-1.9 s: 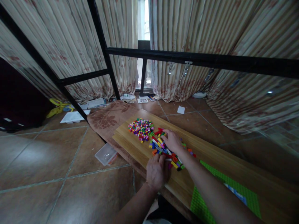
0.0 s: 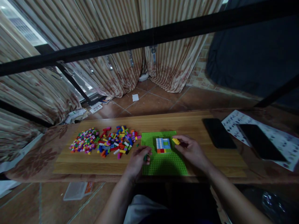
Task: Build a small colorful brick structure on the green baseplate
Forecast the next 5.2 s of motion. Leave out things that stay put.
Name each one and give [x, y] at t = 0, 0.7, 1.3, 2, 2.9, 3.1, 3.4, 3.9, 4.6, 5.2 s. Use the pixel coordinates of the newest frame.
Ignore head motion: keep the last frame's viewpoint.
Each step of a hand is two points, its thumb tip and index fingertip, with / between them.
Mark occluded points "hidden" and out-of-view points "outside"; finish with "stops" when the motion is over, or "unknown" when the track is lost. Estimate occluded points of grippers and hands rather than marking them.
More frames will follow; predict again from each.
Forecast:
yellow brick: [176, 141] [166, 139] stops
dark green brick: [146, 158] hidden hidden hidden [164, 161] [166, 161] [171, 156] [169, 143] [167, 143] [166, 143]
left hand: [151, 148]/[151, 150] [160, 136]/[163, 137] [164, 138]/[165, 139] [162, 135]/[162, 135] [164, 161]/[164, 153] [165, 161]/[166, 154] [165, 157]/[164, 153] [158, 142]/[155, 136] [162, 141]/[158, 136] [162, 141]/[161, 138]
right hand: [175, 145]/[172, 139] [169, 142]/[163, 135] [169, 138]/[165, 137] [170, 135]/[167, 134] [168, 165]/[164, 161] [167, 166]/[165, 160] [174, 160]/[171, 155] [173, 146]/[167, 141] [171, 142]/[170, 140] [169, 142]/[169, 137]

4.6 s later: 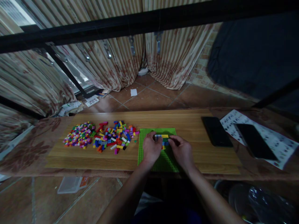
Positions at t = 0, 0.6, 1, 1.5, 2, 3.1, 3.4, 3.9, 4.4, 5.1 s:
red brick: [101, 126] [101, 126] [101, 126] [101, 126] [101, 126] [101, 126] [101, 126] [101, 126] [101, 126] [107, 134]
left hand: [160, 137]/[157, 133] [160, 138]/[160, 134] [160, 138]/[160, 136] [144, 141]/[146, 137] [113, 162]/[114, 155] [113, 155]/[115, 150] [113, 156]/[115, 152] [101, 146]/[93, 141] [105, 145]/[103, 140] [102, 146]/[100, 139]
right hand: [170, 139]/[169, 137] [168, 139]/[167, 134] [167, 139]/[166, 135] [180, 141]/[179, 137] [137, 166]/[132, 163] [120, 133]/[119, 133] [119, 134]/[120, 134] [107, 134]/[106, 131] [106, 127]/[105, 127] [104, 136]/[105, 137]

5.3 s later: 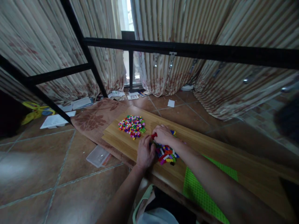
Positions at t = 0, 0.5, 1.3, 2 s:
red brick: [154, 135] [158, 135] [222, 199] [222, 184]
left hand: [152, 145]/[152, 137] [151, 143]/[152, 137] [218, 195]/[221, 192] [216, 181]/[218, 181]
right hand: [154, 138]/[152, 136] [160, 139]/[157, 137] [231, 207]/[220, 198] [237, 194]/[229, 189]

